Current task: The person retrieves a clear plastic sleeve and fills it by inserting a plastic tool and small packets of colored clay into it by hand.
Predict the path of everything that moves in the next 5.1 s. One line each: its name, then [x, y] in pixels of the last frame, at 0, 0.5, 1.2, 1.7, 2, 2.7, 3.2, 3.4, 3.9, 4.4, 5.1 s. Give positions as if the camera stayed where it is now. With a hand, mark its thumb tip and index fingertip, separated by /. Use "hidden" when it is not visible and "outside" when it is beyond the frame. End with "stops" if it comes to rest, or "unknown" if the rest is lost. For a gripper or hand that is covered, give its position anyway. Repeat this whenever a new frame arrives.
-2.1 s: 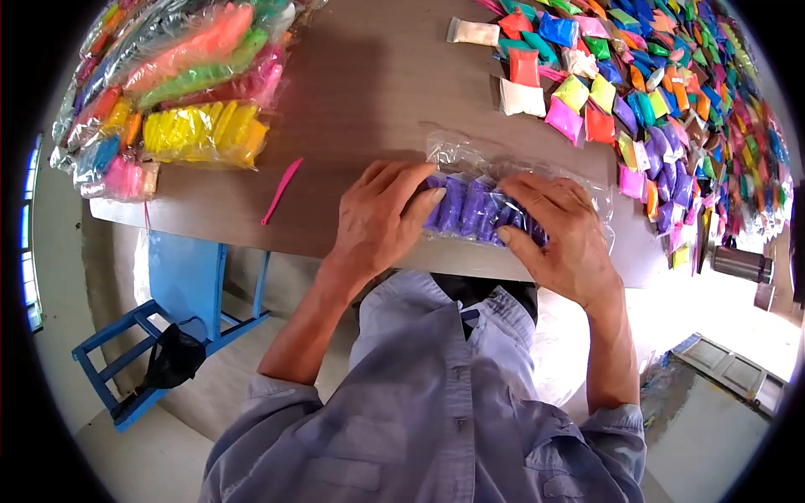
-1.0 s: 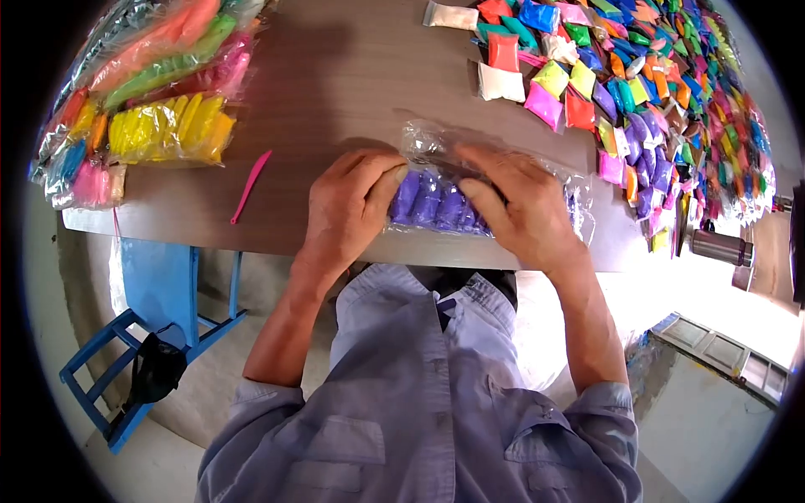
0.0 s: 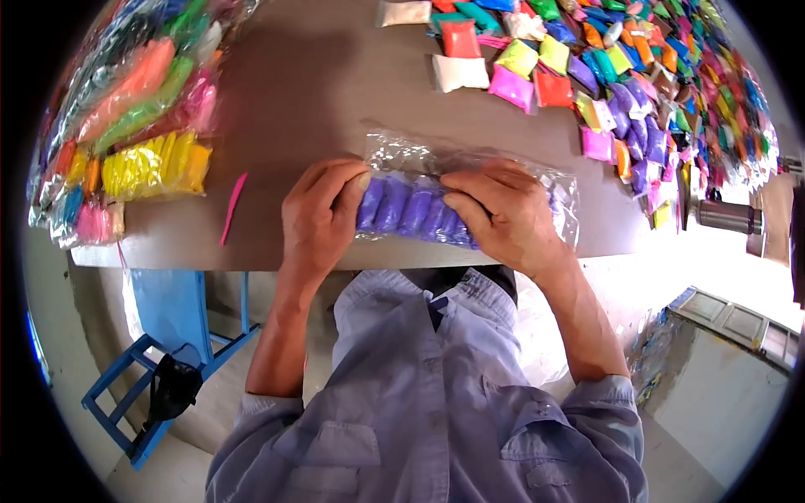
clear plastic sleeve of purple clay packets: [455, 207] [465, 211] [467, 213] [467, 212] [466, 213] [470, 214] [467, 214] [470, 214] [480, 222] [496, 225] [497, 228]
left hand: [365, 176]/[363, 166] [362, 176]/[361, 165] [363, 172]/[361, 165] [365, 172]/[363, 165] [365, 172]/[362, 165] [367, 174]/[366, 166] [369, 182]/[362, 161] [418, 197]/[423, 171] [433, 195]/[436, 186] [484, 208]/[484, 188] [484, 203]/[486, 188]
right hand: [452, 201]/[453, 179] [552, 200]/[548, 175] [550, 209]/[548, 192] [543, 202]/[544, 199] [545, 202]/[544, 197] [474, 215]/[487, 188] [444, 209]/[448, 179] [449, 204]/[452, 175] [546, 218]/[552, 191] [543, 220]/[544, 192] [522, 221]/[523, 190]

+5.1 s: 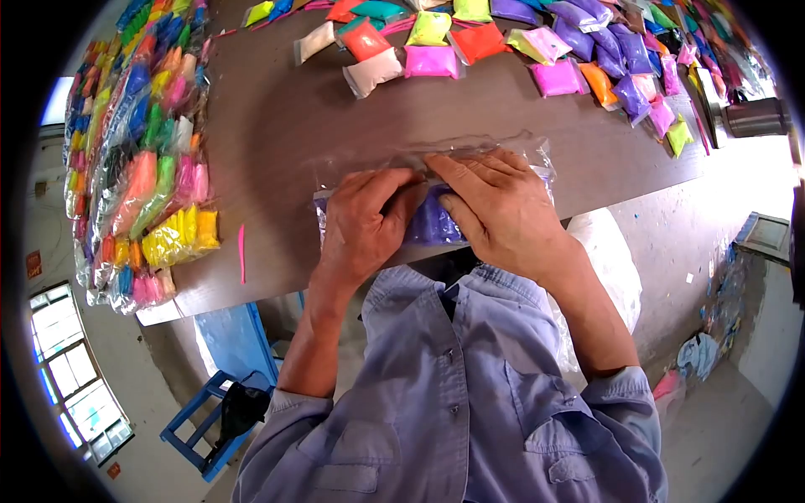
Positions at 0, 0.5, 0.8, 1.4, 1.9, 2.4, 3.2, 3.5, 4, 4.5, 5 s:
clear plastic sleeve of purple clay packets: [434, 211] [430, 212] [433, 212] [437, 214] [426, 207] [427, 208] [420, 221] [414, 218] [417, 221] [431, 213] [432, 218]
left hand: [419, 189]/[415, 174] [411, 187]/[412, 173] [404, 182]/[409, 166] [412, 177]/[411, 166] [411, 178]/[407, 168] [386, 154]/[387, 134] [374, 248]/[386, 232] [377, 266]/[384, 242] [380, 261]/[394, 242] [380, 255]/[391, 235] [377, 256]/[387, 236]
right hand: [455, 197]/[444, 163] [437, 206]/[423, 163] [439, 211]/[422, 163] [505, 195]/[502, 167] [419, 248]/[421, 203] [416, 253]/[424, 203] [426, 254]/[424, 212] [433, 248]/[428, 210] [521, 154]/[513, 98] [531, 155]/[523, 142] [526, 215]/[533, 179]

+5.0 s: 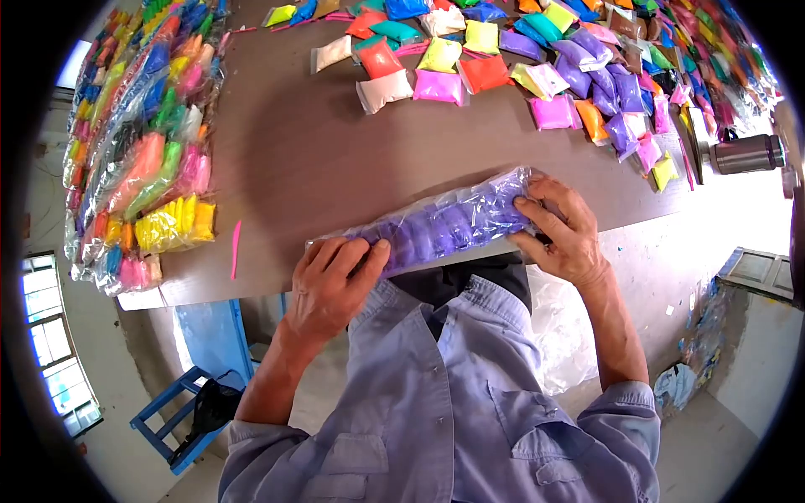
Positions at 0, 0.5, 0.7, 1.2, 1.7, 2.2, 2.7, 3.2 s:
clear plastic sleeve of purple clay packets: [425, 233] [419, 235] [418, 236] [411, 248] [339, 256] [169, 234] [150, 224] [157, 217]
left hand: [371, 264]/[382, 246] [369, 285]/[369, 258] [365, 285]/[364, 258] [344, 284]/[348, 266] [263, 267]/[248, 238] [121, 231]/[123, 229] [129, 237]/[121, 235] [133, 237]/[123, 233]
right hand: [513, 238]/[522, 205] [519, 232]/[526, 208] [521, 230]/[522, 208] [506, 256]/[511, 228] [463, 243]/[464, 222] [193, 208]/[210, 210] [170, 199]/[183, 199] [193, 189]/[204, 196]

